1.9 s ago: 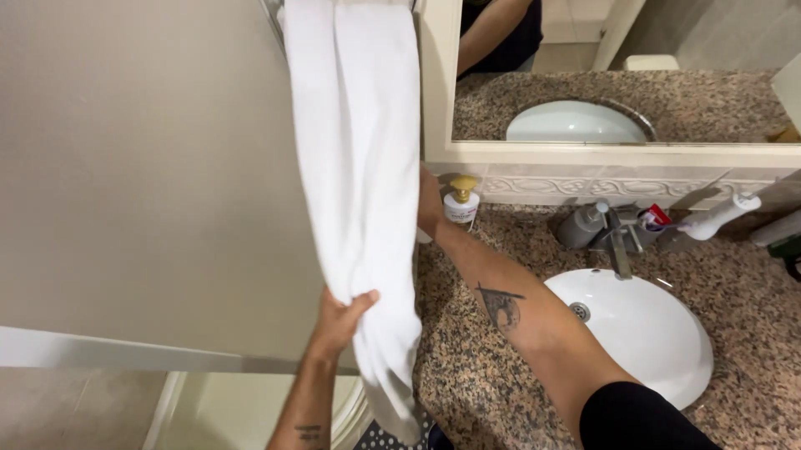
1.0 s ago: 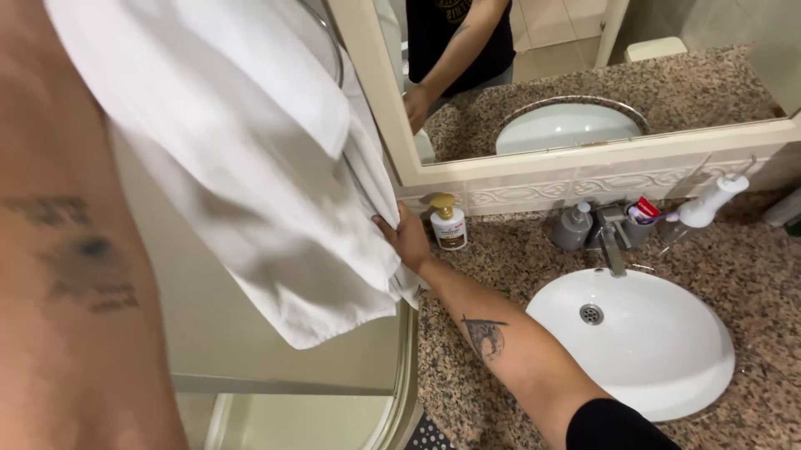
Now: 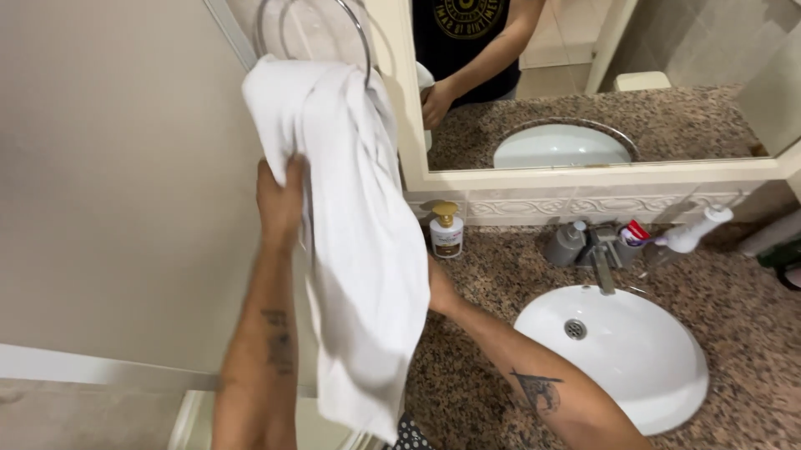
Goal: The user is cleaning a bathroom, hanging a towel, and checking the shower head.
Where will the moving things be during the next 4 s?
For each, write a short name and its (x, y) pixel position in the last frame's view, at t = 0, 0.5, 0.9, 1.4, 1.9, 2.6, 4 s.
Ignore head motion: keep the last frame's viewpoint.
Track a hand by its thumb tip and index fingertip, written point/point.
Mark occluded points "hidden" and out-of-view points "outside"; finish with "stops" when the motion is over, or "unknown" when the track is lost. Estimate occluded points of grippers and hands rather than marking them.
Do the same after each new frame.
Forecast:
white towel: (350, 231) (394, 260) stops
left hand: (297, 158)/(286, 155) (390, 371)/(384, 362) (498, 397)/(501, 388) (423, 326)/(421, 314) outside outside unknown
right hand: (388, 278)/(395, 246) (467, 374)/(460, 365) outside outside outside outside outside

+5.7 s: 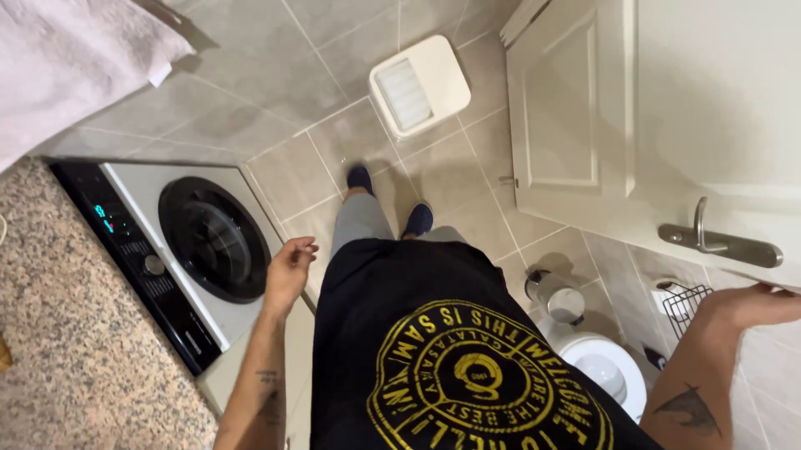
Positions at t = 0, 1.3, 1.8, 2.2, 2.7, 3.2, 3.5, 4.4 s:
left hand: (307, 247)/(312, 239) (420, 262)/(427, 263) outside outside outside outside outside outside

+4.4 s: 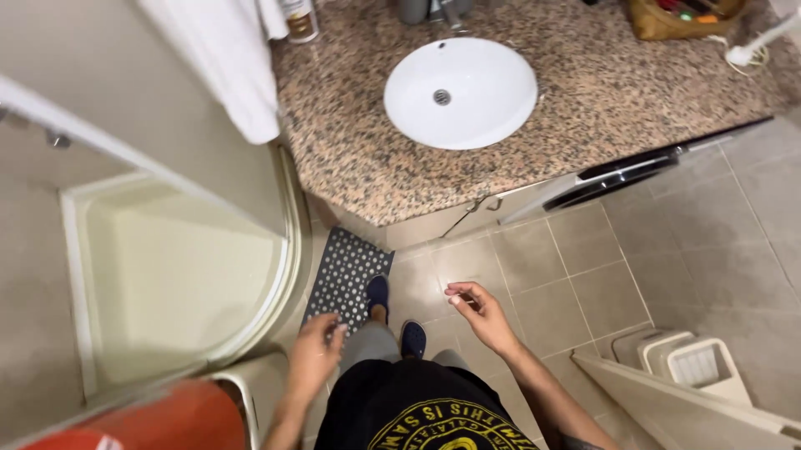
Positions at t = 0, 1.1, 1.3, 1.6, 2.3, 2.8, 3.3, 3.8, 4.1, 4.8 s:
chrome handheld shower head: (2, 106) (2, 106) (2, 106) (2, 106) outside (105, 189) (146, 226) (128, 222) (104, 216) (84, 244)
left hand: (342, 328)/(334, 317) (197, 272)/(205, 269) (154, 210)/(155, 206) (118, 112)/(101, 111) (107, 123)/(109, 118) (78, 165)/(89, 171) (37, 90)/(58, 108) (78, 197)/(88, 201) (126, 255)/(130, 247) (114, 266)/(121, 266)
right hand: (455, 300)/(450, 288) (360, 252)/(355, 245) (354, 255)/(354, 250) unknown

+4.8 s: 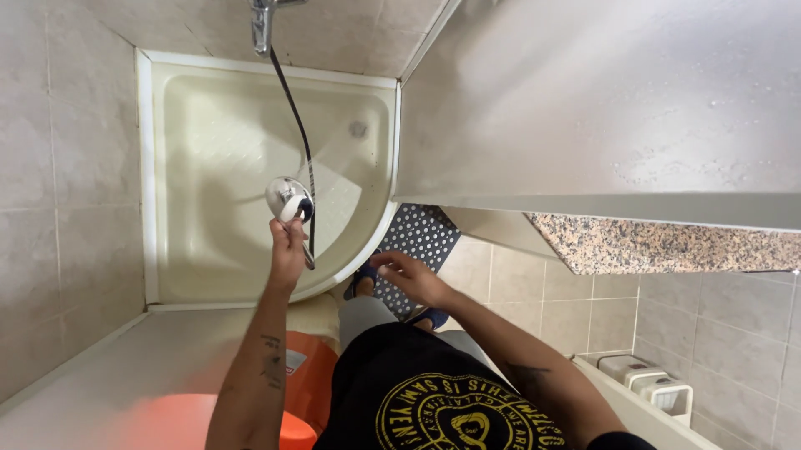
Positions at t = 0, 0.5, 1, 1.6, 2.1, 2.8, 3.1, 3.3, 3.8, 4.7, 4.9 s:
chrome handheld shower head: (290, 200) (295, 228) (283, 255) (308, 254) (300, 277) (287, 248) (262, 257) (261, 253) (243, 240) (254, 214) (255, 203)
left hand: (298, 224)/(297, 221) (301, 240)/(292, 242) (295, 266)/(282, 270) (317, 263)/(304, 263) (309, 283)/(296, 283) (296, 258)/(289, 260) (276, 264)/(271, 271) (270, 262)/(268, 272) (252, 247)/(256, 243) (267, 221)/(269, 228) (265, 213)/(269, 223)
right hand: (380, 272)/(372, 260) (408, 284)/(398, 268) (407, 304)/(398, 287) (404, 314)/(396, 296) (411, 310)/(403, 292) (414, 304)/(404, 287) (417, 303)/(407, 286) (417, 302)/(407, 285) (417, 301)/(409, 285) (423, 303)/(414, 287) (427, 304)/(418, 287)

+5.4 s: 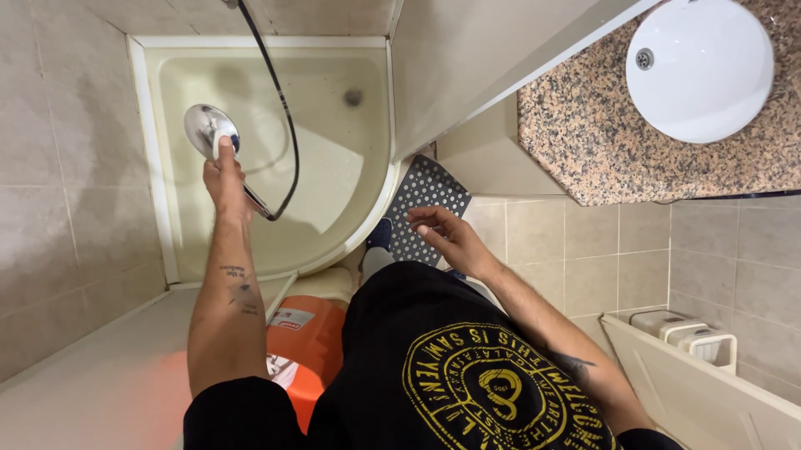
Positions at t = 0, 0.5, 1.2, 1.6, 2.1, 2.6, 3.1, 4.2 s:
chrome handheld shower head: (212, 130) (225, 125) (266, 86) (281, 71) (285, 69) (316, 176) (318, 188) (307, 113)
left hand: (225, 139)/(230, 160) (237, 133)/(240, 145) (279, 96)/(274, 115) (293, 82)/(285, 101) (297, 81)/(290, 97) (332, 192)/(317, 188) (333, 202)/(315, 199) (316, 129)/(300, 133)
right hand: (421, 230)/(412, 215) (427, 234)/(419, 217) (440, 236)/(432, 218) (438, 231)/(432, 216) (431, 222)/(424, 209) (328, 164)/(319, 184) (336, 158)/(321, 199) (363, 185)/(358, 195)

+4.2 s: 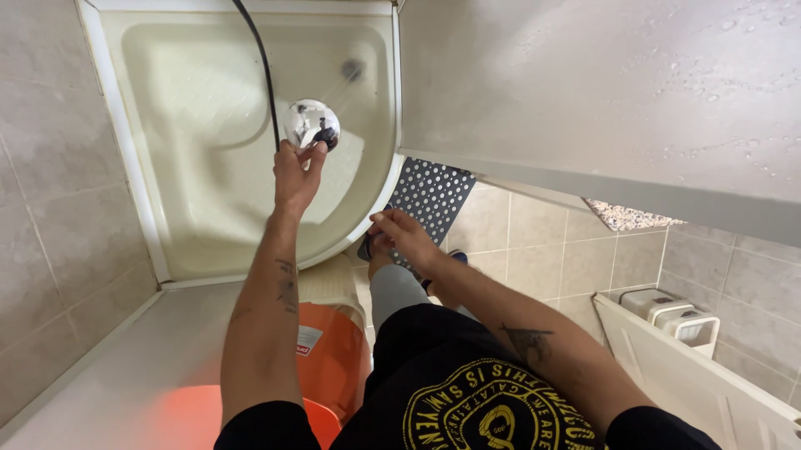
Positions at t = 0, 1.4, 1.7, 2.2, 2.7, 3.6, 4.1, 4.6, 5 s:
chrome handheld shower head: (312, 126) (287, 111) (283, 106) (317, 115) (324, 114) (344, 146) (332, 140) (329, 135) (318, 106)
left hand: (324, 147)/(304, 148) (304, 127)/(291, 133) (301, 121)/(291, 129) (332, 133)/(313, 135) (339, 132)/(323, 135) (356, 163)/(360, 171) (347, 158)/(350, 164) (344, 151)/(347, 159) (330, 116)/(338, 127)
right hand: (380, 217)/(373, 223) (398, 215)/(390, 220) (401, 214)/(392, 218) (404, 214)/(395, 218) (405, 214)/(395, 219) (408, 216)/(398, 220) (411, 217)/(402, 220) (414, 221)/(404, 224) (406, 237)/(401, 240)

